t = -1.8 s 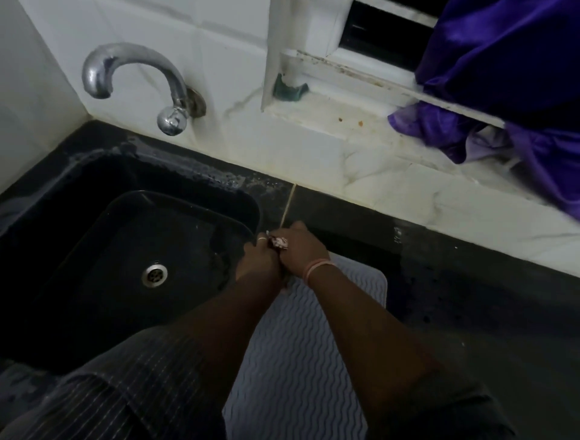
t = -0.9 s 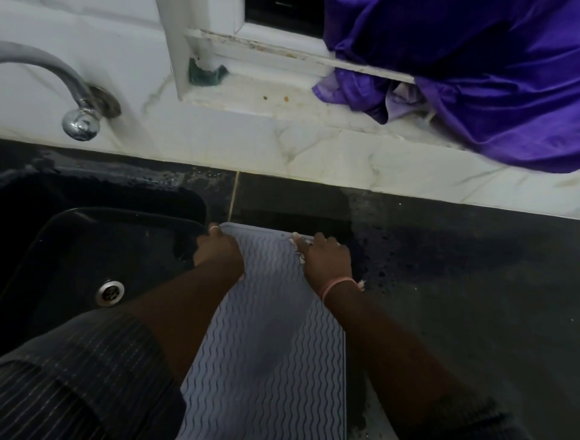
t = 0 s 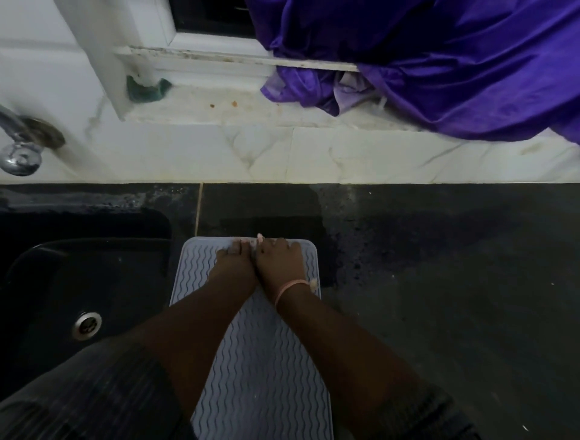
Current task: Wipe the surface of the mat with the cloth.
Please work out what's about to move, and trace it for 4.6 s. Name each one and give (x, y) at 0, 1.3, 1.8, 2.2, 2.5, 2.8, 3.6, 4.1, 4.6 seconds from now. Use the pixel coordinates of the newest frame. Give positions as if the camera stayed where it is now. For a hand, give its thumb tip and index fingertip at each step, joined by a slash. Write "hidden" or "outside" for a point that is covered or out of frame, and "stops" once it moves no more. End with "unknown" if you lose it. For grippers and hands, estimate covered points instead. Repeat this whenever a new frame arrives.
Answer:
pink checked cloth: (260, 239) (310, 282) (268, 303) (247, 326) (223, 315) (216, 432) outside outside outside
left hand: (255, 283)/(253, 242) (282, 276)/(300, 297) (269, 303)/(278, 295) (207, 386)/(204, 382) outside/(180, 405) outside/(174, 405) outside outside outside
right hand: (264, 262)/(264, 241) (317, 271)/(317, 265) (268, 325)/(268, 286) (240, 345)/(240, 308) (223, 329)/(218, 295) outside/(198, 409) outside outside outside

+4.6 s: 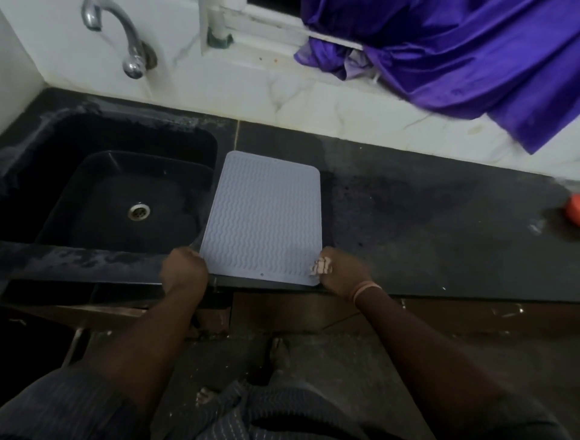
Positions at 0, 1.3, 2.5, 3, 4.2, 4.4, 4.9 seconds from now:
pink checked cloth: (322, 266) (333, 187) (321, 202) (320, 222) (329, 282) (326, 289) (310, 303)
left hand: (194, 259)/(195, 263) (309, 190)/(310, 177) (312, 209)/(308, 176) (311, 207)/(307, 177) (296, 212)/(300, 197) (301, 235)/(300, 214) (303, 263)/(295, 224)
right hand: (318, 273)/(323, 264) (324, 179)/(328, 180) (315, 208)/(317, 211) (324, 231)/(325, 233) (322, 274)/(326, 276) (316, 276)/(320, 279) (306, 296)/(304, 296)

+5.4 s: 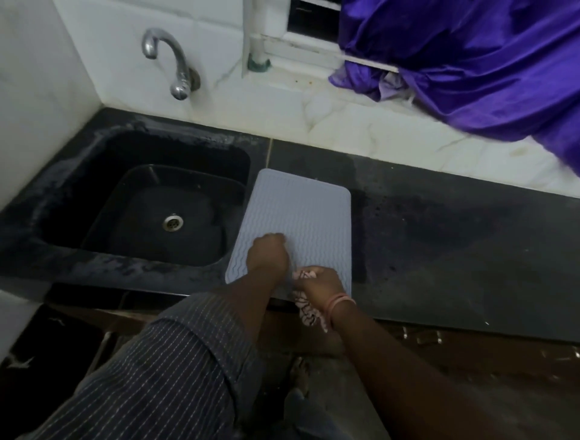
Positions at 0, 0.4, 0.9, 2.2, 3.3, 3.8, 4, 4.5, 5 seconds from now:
pink checked cloth: (307, 299) (253, 253) (235, 261) (261, 196) (270, 169) (304, 194) (319, 205) (304, 204) (286, 164)
left hand: (275, 249)/(280, 245) (218, 274)/(222, 278) (224, 271)/(230, 279) (226, 255)/(231, 257) (241, 226)/(243, 227) (243, 223)/(246, 227) (256, 209)/(262, 214) (297, 194)/(300, 206) (291, 191)/(282, 189)
right hand: (294, 290)/(295, 286) (251, 260)/(248, 253) (250, 272)/(236, 266) (269, 198)/(256, 196) (281, 178)/(275, 175) (295, 176)/(299, 174) (303, 189)/(306, 194) (297, 209)/(293, 197) (286, 172)/(285, 161)

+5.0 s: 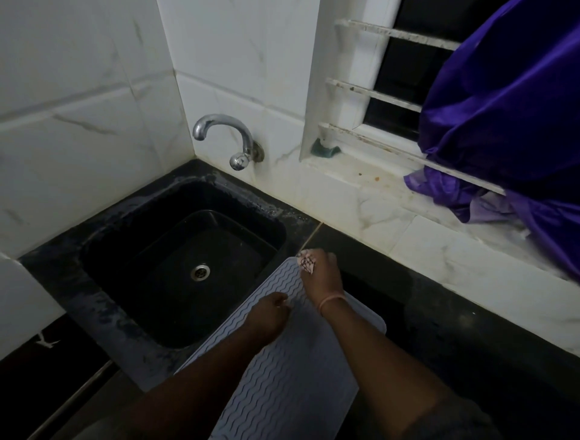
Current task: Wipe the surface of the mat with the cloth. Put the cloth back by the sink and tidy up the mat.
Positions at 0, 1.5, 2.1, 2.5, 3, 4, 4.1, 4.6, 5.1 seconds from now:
pink checked cloth: (306, 262) (315, 295) (243, 256) (170, 240) (148, 209) (176, 192) (180, 191) (204, 162) (198, 160)
left hand: (288, 302)/(286, 292) (300, 270)/(312, 297) (214, 220)/(231, 231) (148, 231)/(168, 225) (123, 169)/(136, 181) (158, 169)/(163, 181) (160, 169)/(166, 180) (185, 151)/(191, 149) (182, 155)/(187, 157)
right hand: (302, 272)/(307, 258) (311, 283)/(317, 270) (235, 265)/(251, 251) (146, 220)/(169, 217) (160, 213)/(167, 191) (153, 169)/(169, 175) (160, 177)/(165, 175) (194, 158)/(202, 156) (197, 161)/(197, 163)

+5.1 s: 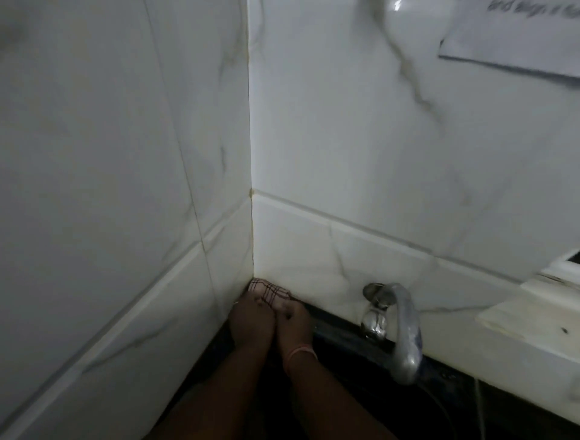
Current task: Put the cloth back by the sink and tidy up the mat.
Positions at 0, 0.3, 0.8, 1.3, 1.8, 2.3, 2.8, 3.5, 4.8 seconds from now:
pink checked cloth: (268, 292) (268, 306) stops
left hand: (261, 305)/(265, 303) (296, 359)/(300, 354) outside outside outside outside outside outside outside
right hand: (281, 308)/(277, 307) (312, 362)/(308, 366) outside outside outside outside outside outside outside

